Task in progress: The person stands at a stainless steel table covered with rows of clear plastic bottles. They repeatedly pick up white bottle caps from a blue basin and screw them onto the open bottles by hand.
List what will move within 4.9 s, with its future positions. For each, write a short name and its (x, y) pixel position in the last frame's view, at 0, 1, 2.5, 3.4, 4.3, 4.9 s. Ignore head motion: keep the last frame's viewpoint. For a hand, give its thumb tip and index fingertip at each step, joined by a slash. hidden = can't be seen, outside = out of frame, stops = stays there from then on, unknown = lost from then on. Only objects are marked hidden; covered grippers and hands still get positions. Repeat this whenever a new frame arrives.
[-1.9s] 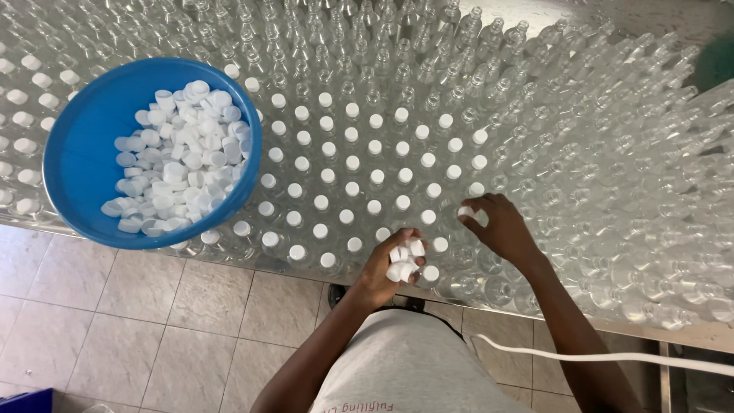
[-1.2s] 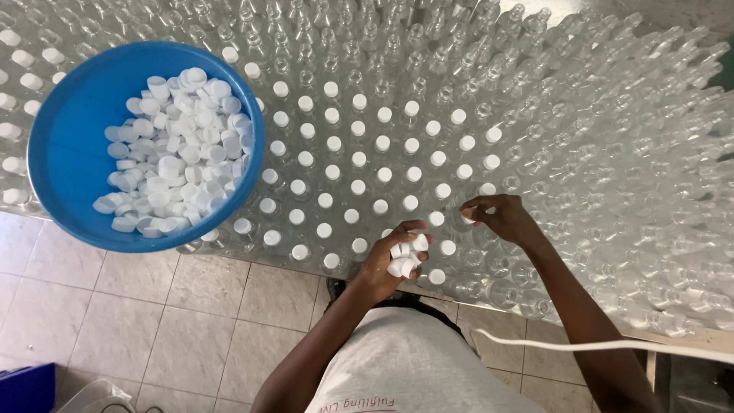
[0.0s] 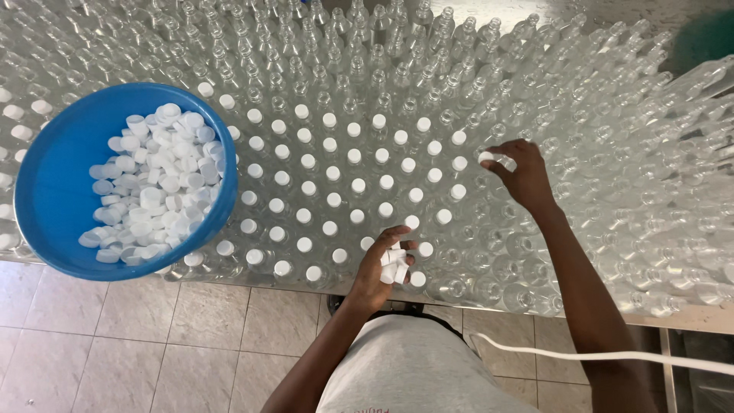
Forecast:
handful of white caps: (393, 265) (391, 259) (383, 255) (395, 250) (386, 252) (387, 250)
left hand: (398, 236)/(408, 231) (391, 224)/(408, 230) (374, 222)/(385, 233) (395, 219)/(402, 228) (389, 223)/(392, 231) (389, 223)/(393, 229)
right hand: (482, 165)/(488, 149) (481, 145)/(480, 143) (485, 182)/(475, 175) (411, 260)/(404, 246) (482, 215)/(480, 196) (475, 206)/(472, 202)

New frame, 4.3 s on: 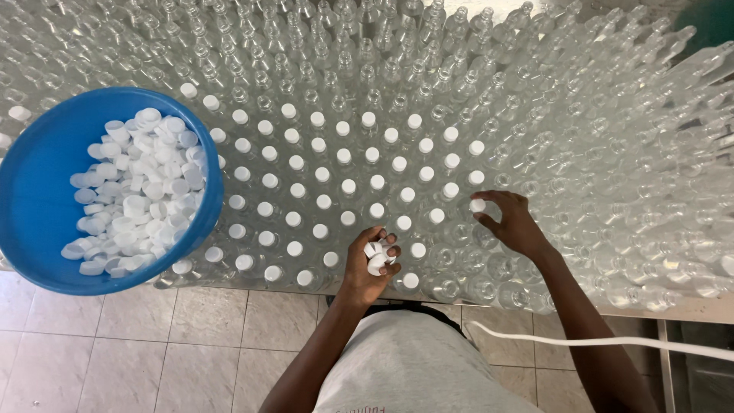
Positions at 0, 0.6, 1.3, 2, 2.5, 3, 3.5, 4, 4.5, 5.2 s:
handful of white caps: (377, 257) (379, 254) (404, 269) (392, 273) (391, 270) (410, 275) (411, 291) (364, 299) (380, 292) (419, 308)
left hand: (380, 227)/(383, 235) (380, 227)/(384, 233) (392, 223)/(413, 250) (395, 244)/(398, 248) (396, 240)/(401, 244) (409, 238)/(437, 244) (419, 257)/(439, 258) (371, 274)/(381, 261) (387, 262)/(403, 259) (430, 256)/(458, 280)
right hand: (475, 215)/(473, 196) (469, 206)/(465, 201) (420, 251)/(415, 233) (459, 241)/(462, 222) (461, 229)/(456, 223) (461, 230)/(470, 214) (446, 259)/(444, 239) (446, 259)/(441, 248) (442, 256)/(442, 245) (443, 292)/(444, 265)

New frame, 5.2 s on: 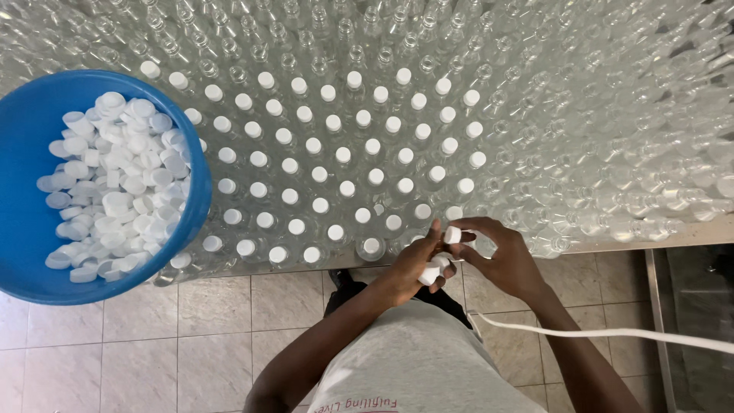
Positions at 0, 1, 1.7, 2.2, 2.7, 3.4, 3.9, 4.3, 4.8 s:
handful of white caps: (432, 271) (397, 268) (470, 272) (461, 293) (372, 289) (398, 275) (457, 246) (459, 233) (459, 239)
white bottle cap: hidden hidden (475, 247) (480, 260) (488, 216) (483, 206) stops
white bottle cap: hidden hidden hidden hidden hidden hidden hidden (478, 236) (500, 181)
left hand: (439, 217)/(468, 237) (408, 237)/(421, 238) (481, 230)/(483, 219) (474, 258)/(461, 227) (363, 254)/(379, 255) (395, 246)/(401, 246) (458, 233)/(453, 215) (479, 227)/(464, 215) (464, 228)/(458, 214)
right hand: (455, 251)/(452, 224) (457, 246)/(450, 239) (479, 262)/(475, 233) (478, 271)/(471, 250) (486, 228)/(484, 207) (481, 202)/(473, 201) (481, 207)/(471, 200) (479, 255)/(479, 232) (493, 188)/(494, 174)

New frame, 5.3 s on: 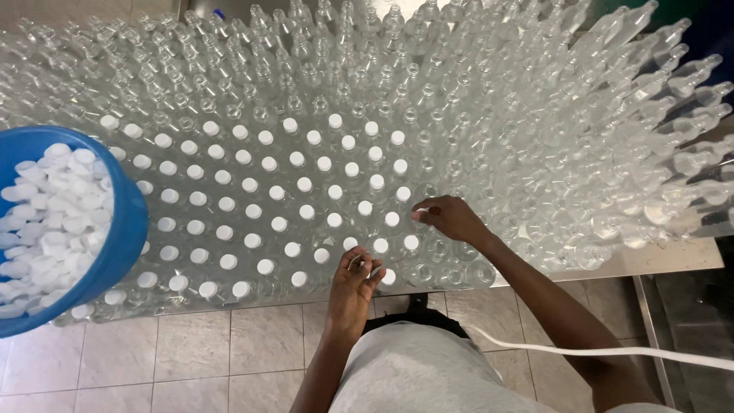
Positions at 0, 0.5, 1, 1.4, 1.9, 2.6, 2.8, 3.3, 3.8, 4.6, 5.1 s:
handful of white caps: hidden hidden hidden hidden hidden hidden hidden (45, 222) (26, 235) (342, 251) (350, 276)
white bottle cap: hidden hidden (405, 258) (427, 197) (432, 189) stops
white bottle cap: hidden hidden hidden hidden hidden hidden hidden hidden hidden (397, 200) (432, 153)
left hand: (368, 263)/(364, 252) (380, 259)/(373, 249) (397, 256)/(393, 239) (387, 259)/(389, 245) (331, 272)/(337, 261) (93, 243)/(38, 222) (111, 239)/(61, 215) (76, 226)/(48, 211) (7, 203)/outside (361, 238)/(361, 216) (361, 258)/(358, 237)
right hand: (415, 217)/(412, 212) (415, 218)/(413, 210) (406, 268)/(397, 248) (425, 206)/(422, 190) (429, 194)/(423, 184) (437, 192)/(432, 185) (433, 193)/(435, 184) (429, 190)/(435, 183) (414, 182)/(414, 168) (398, 216)/(391, 178) (430, 155)/(428, 141)

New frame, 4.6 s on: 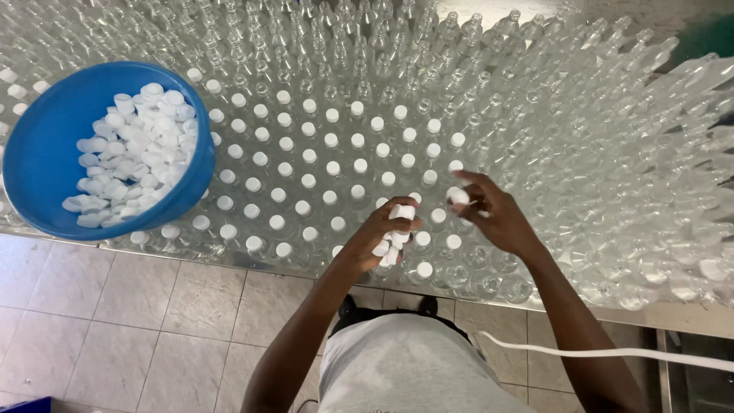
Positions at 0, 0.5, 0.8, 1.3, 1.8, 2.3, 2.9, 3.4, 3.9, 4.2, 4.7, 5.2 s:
handful of white caps: (393, 235) (397, 260) (399, 260) (400, 255) (414, 254) (418, 256) (413, 248) (399, 251) (398, 247) (400, 247) (411, 257) (400, 261)
white bottle cap: (458, 196) (494, 162) (485, 169) stops
white bottle cap: hidden hidden hidden hidden hidden hidden (448, 196) (485, 142) stops
white bottle cap: hidden hidden hidden hidden hidden hidden hidden hidden hidden hidden (421, 221) (482, 120)
left hand: (416, 225)/(418, 206) (412, 244)/(410, 226) (414, 242)/(412, 224) (413, 237)/(412, 221) (427, 231)/(434, 218) (423, 223)/(425, 217) (412, 218)/(410, 214) (400, 220)/(399, 216) (399, 217)/(399, 214) (402, 219)/(401, 215) (422, 221)/(429, 220) (405, 227)/(415, 220)
right hand: (456, 212)/(456, 175) (491, 163)/(491, 149) (483, 165)/(482, 157) (481, 171)/(476, 166) (479, 173)/(476, 164) (423, 251)/(412, 239) (459, 199)/(445, 182) (492, 141)/(482, 135) (484, 147)/(478, 140) (481, 144)/(481, 137) (426, 229)/(414, 209) (475, 127)/(472, 113)

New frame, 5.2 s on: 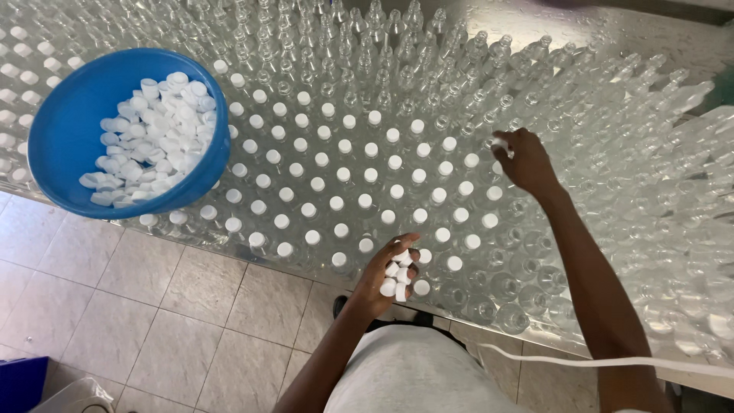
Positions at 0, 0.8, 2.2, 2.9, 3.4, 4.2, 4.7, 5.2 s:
handful of white caps: (398, 276) (391, 272) (414, 290) (420, 287) (431, 301) (423, 305) (416, 295) (422, 288)
white bottle cap: hidden hidden hidden hidden (459, 263) (523, 210) (519, 204) (518, 203)
left hand: (408, 243)/(419, 237) (398, 241)/(406, 241) (425, 252)/(427, 265) (433, 251)/(440, 261) (462, 269)/(472, 279) (452, 269)/(465, 277) (438, 258)/(454, 260) (444, 250)/(458, 255)
right hand: (492, 149)/(491, 135) (489, 142)/(489, 139) (519, 181)/(527, 174) (521, 172)/(519, 176) (464, 269)/(449, 251) (522, 205)/(519, 201) (515, 206)/(512, 203) (518, 203)/(509, 200)

